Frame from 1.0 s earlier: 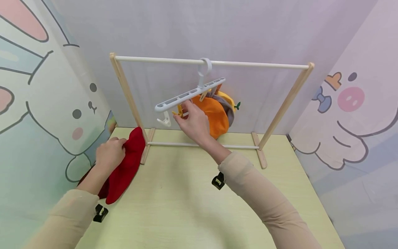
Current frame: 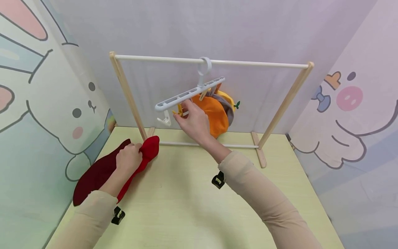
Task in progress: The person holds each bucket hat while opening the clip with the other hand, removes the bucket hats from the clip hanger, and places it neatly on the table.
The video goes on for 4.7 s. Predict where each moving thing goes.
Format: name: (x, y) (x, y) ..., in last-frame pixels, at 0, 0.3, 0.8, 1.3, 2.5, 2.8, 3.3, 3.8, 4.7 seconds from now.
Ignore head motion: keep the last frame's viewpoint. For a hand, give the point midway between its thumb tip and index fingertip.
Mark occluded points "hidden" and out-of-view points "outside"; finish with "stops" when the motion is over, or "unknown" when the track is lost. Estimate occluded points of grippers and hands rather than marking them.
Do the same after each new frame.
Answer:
bright red bucket hat: (143, 160) (150, 159) (142, 169) (140, 174) (147, 177) (147, 177) (148, 176) (152, 173) (154, 172)
left hand: (138, 150) (145, 155) (153, 162) (158, 168) (170, 182) (170, 183) (170, 181) (172, 178) (173, 177)

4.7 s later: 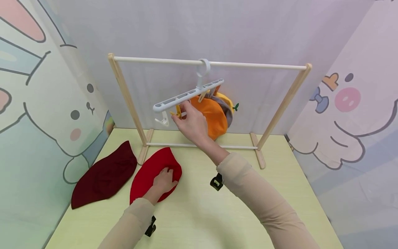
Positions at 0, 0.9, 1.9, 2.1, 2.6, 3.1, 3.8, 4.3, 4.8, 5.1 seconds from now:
left hand: (173, 179) (173, 179) (173, 180) (174, 179) (175, 178) (176, 176) (174, 169) (172, 164) (169, 160) (167, 158)
right hand: (174, 112) (168, 108) (165, 106) (164, 106) (165, 107) (169, 109) (180, 117) (193, 119) (204, 120) (209, 119)

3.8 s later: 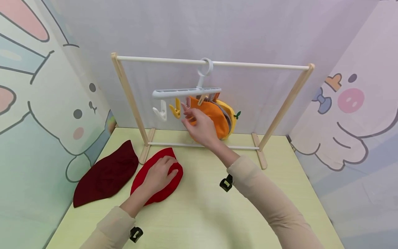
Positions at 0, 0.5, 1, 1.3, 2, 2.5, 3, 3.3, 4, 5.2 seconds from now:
orange bucket hat: (213, 118) (213, 118) (213, 118) (213, 118) (213, 118) (213, 118) (206, 122) (205, 123) (208, 128) (207, 135)
left hand: (176, 169) (174, 164) (171, 160) (169, 158) (168, 152) (172, 148) (178, 146) (182, 146) (186, 147) (204, 132)
right hand: (182, 117) (195, 119) (206, 120) (211, 119) (221, 118) (221, 119) (220, 121) (218, 124) (221, 125) (213, 134)

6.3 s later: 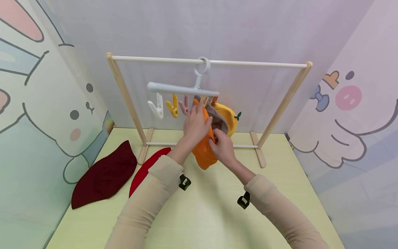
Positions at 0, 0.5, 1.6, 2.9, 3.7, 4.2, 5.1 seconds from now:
left hand: (206, 109) (209, 104) (210, 99) (206, 102) (208, 105) (207, 105) (203, 102)
right hand: (209, 138) (209, 139) (208, 140) (206, 143) stops

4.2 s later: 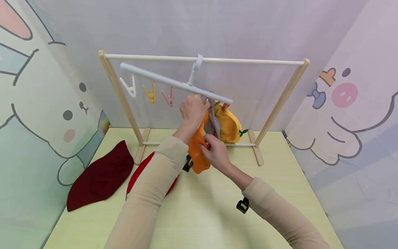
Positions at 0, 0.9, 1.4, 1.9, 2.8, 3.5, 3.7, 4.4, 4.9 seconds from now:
orange bucket hat: (198, 146) (197, 148) (200, 165) (200, 167) (200, 170) (197, 175) stops
right hand: (202, 145) (203, 145) (202, 147) (201, 150) (200, 152) (199, 156) (200, 156) (207, 157) (211, 159)

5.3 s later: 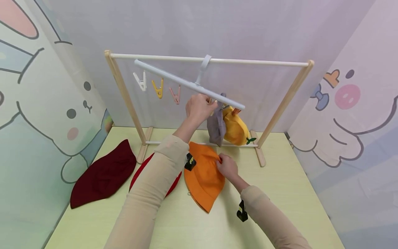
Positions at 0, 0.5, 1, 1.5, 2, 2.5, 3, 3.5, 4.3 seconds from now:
right hand: (218, 163) (217, 165) (215, 165) (215, 163) (215, 162) (219, 156) (222, 149) (222, 141) (221, 133)

